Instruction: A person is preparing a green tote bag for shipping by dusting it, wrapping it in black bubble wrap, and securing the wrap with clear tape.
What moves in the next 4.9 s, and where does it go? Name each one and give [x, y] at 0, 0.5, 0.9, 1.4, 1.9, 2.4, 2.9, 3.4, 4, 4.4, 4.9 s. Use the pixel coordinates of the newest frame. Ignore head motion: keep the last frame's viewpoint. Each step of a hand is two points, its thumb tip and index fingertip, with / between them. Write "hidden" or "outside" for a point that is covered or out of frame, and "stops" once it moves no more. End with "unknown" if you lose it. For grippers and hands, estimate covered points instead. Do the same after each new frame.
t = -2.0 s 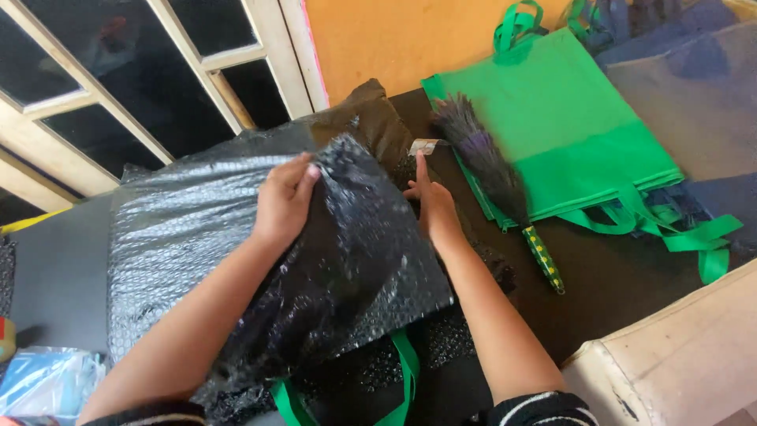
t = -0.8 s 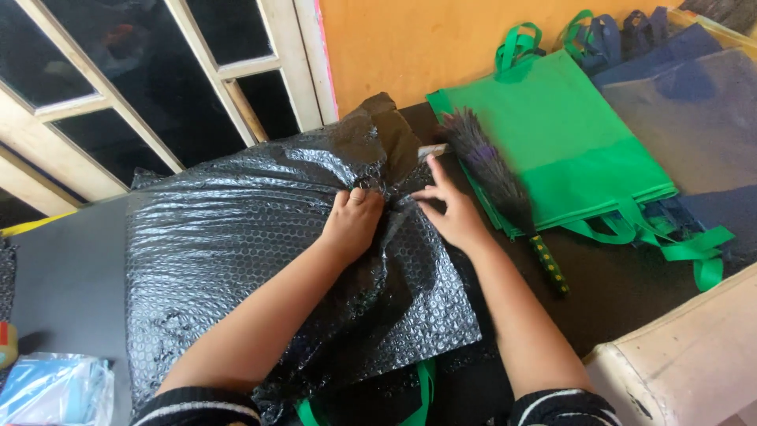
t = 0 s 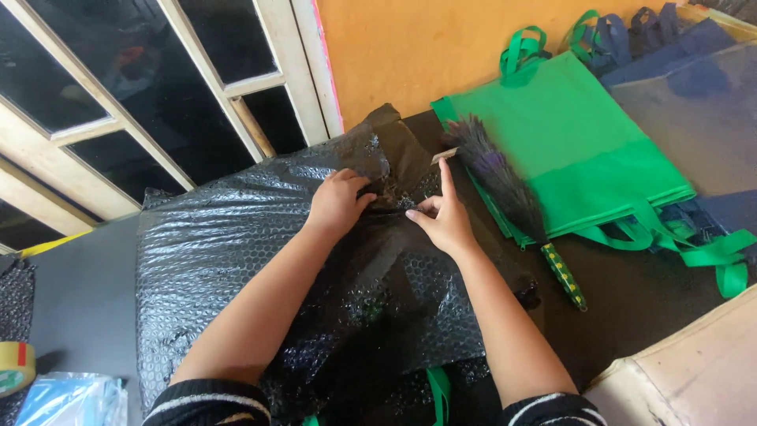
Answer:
piece of clear tape: [445, 155] [451, 156] [452, 157] [445, 142] [441, 141] [445, 146] [431, 149] [399, 183] [400, 185] stops
left hand: [372, 197]/[367, 180] [369, 182]/[366, 182] [384, 204]/[375, 208] [386, 202]/[376, 187] [386, 216]/[388, 203] [388, 204]/[388, 191] [384, 206]/[389, 187] [385, 205]/[377, 174] [387, 205]/[383, 185] [397, 203]/[389, 194] [399, 207]/[390, 190]
right hand: [411, 215]/[444, 161] [412, 214]/[451, 161] [415, 214]/[453, 162] [411, 208]/[442, 147] [410, 216]/[440, 149] [410, 215]/[445, 152] [406, 205]/[432, 157] [400, 181]/[408, 178] [393, 196]/[410, 188] [400, 193]/[413, 184] [411, 194]/[416, 178]

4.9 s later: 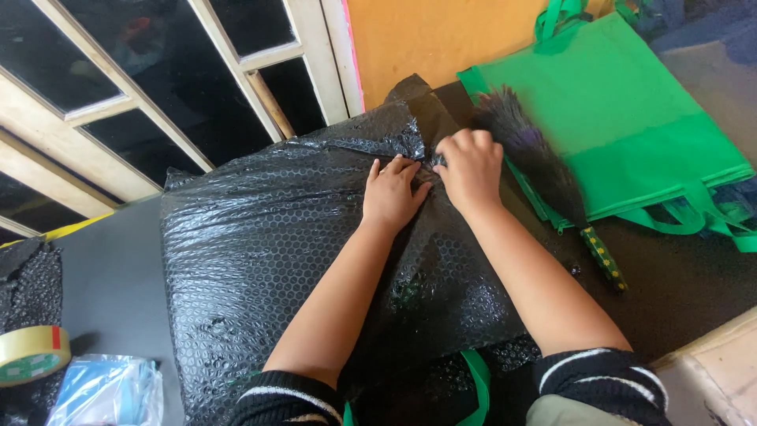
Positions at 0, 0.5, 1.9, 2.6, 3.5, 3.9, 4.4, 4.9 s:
black bubble wrap around green tote bag: [341, 243] [341, 240] [313, 250] [317, 269] [314, 278] stops
piece of clear tape: [433, 164] [433, 170] [395, 166] [395, 166] [395, 166] [395, 166] [395, 166] hidden
left hand: [428, 185]/[418, 166] [428, 188]/[419, 166] [192, 359]/[154, 347] outside outside outside outside/[301, 413] outside
right hand: [440, 171]/[447, 153] [423, 218]/[435, 166] [460, 230]/[480, 202] [460, 332]/[460, 318] [459, 334]/[453, 327] [377, 397]/[376, 393] outside/[342, 406] [341, 412]/[349, 420]

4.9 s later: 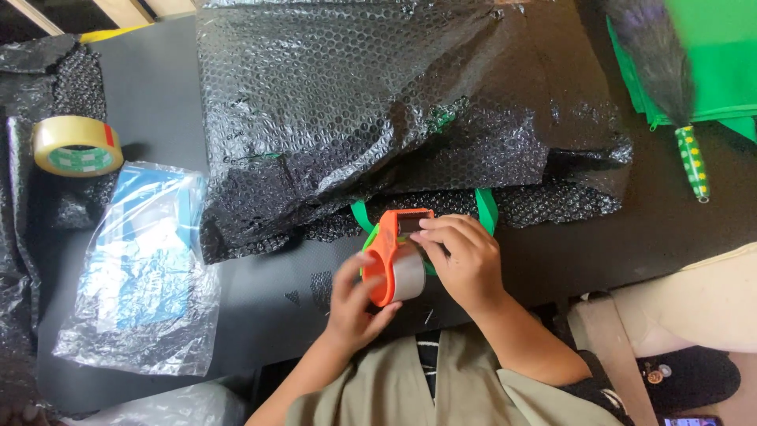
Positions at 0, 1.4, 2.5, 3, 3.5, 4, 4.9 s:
orange tape dispenser: [395, 256] [399, 273] [400, 275] [417, 275] [434, 262] stops
piece of clear tape: hidden [460, 247] [489, 240] [614, 289] [607, 284] [640, 281] [640, 281]
left hand: [397, 303]/[381, 276] [400, 325]/[378, 314] [388, 320]/[381, 313] [405, 317]/[379, 322] [421, 304]/[408, 303] [425, 307]/[423, 284] [436, 313]/[435, 288]
right hand: [414, 231]/[421, 239] [478, 242]/[497, 239] [484, 234]/[501, 233] [612, 283]/[618, 288] [597, 275]/[620, 270] [492, 263]/[515, 236] [467, 284]/[490, 298]

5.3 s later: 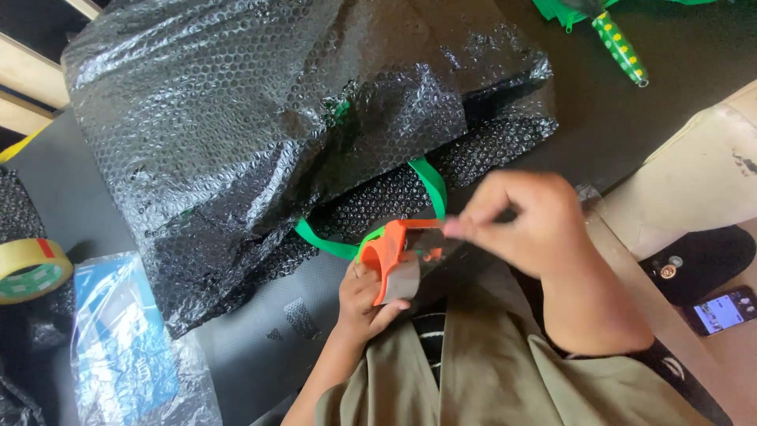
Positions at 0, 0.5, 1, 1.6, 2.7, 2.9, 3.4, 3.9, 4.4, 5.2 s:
orange tape dispenser: [394, 258] [401, 258] [401, 266] [401, 265] [394, 259] [392, 251] [404, 262] [404, 270] [404, 265] [395, 266]
piece of clear tape: [435, 240] [427, 207] [462, 206] [545, 222] [560, 207] stops
piece of clear tape: hidden hidden hidden hidden hidden [430, 302] [462, 280] [449, 209] [432, 218] [505, 242]
left hand: [407, 304]/[401, 287] [411, 304]/[391, 302] [408, 305]/[390, 297] [408, 307]/[383, 302] [413, 298]/[403, 275] [402, 290]/[399, 269] [416, 312]/[405, 284] [408, 307]/[402, 293] [411, 306]/[396, 293] [402, 304]/[388, 298]
right hand: [446, 227]/[476, 227] [417, 198]/[435, 191] [465, 185]/[482, 183] [543, 219]/[556, 215] [433, 254]/[436, 261] [430, 290]/[451, 294] [467, 282]/[494, 292] [442, 206]/[474, 195] [423, 213]/[449, 208] [502, 251]/[523, 239]

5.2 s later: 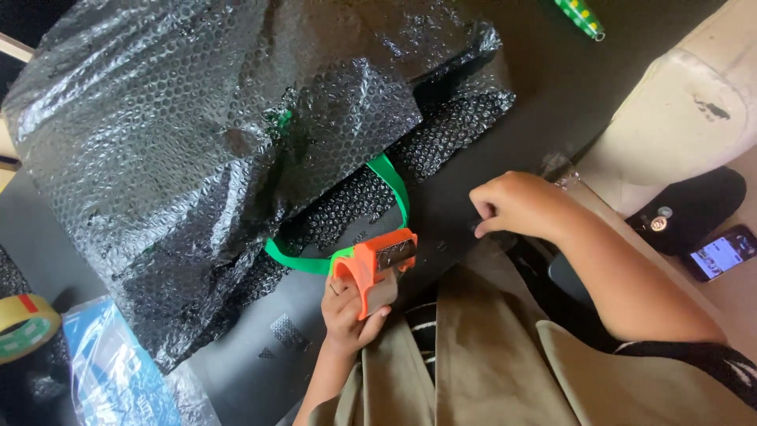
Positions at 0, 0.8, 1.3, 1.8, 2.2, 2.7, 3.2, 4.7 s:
piece of clear tape: hidden hidden hidden hidden [420, 252] [395, 218] [453, 228] hidden
left hand: [384, 308]/[371, 304] [389, 299]/[376, 276] [393, 297]/[379, 269] [400, 306]/[383, 286] [392, 307]/[386, 283] [395, 317]/[380, 308] [381, 321]/[380, 308] [404, 305]/[388, 284]
right hand: [480, 236]/[499, 222] [382, 251]/[390, 246] [400, 273]/[403, 268] [397, 295]/[425, 295] [429, 249]/[466, 248] [386, 206]/[410, 194] [447, 226]/[465, 214] [398, 270]/[404, 271]

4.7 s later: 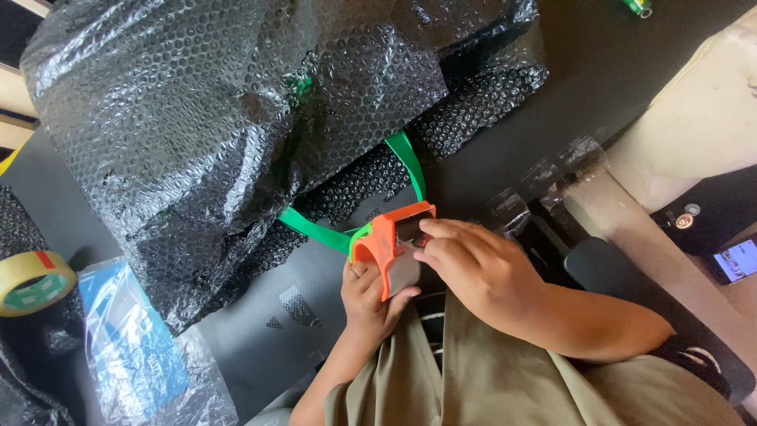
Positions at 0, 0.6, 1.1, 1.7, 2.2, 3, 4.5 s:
orange tape dispenser: [390, 248] [393, 240] [400, 256] [400, 261] [404, 260] [368, 268] [379, 254]
piece of clear tape: hidden [430, 282] [436, 201] [426, 217] [434, 220] [447, 288] hidden
left hand: [417, 290]/[402, 268] [407, 295]/[395, 268] [414, 308]/[393, 291] [401, 307]/[390, 294] [399, 305]/[390, 294] [356, 318]/[364, 309] [395, 301]/[389, 274]
right hand: [418, 254]/[424, 255] [435, 276]/[473, 284] [424, 192]/[455, 186] [422, 207]/[448, 211] [430, 207]/[457, 216] [450, 290]/[462, 278] [390, 300]/[429, 280]

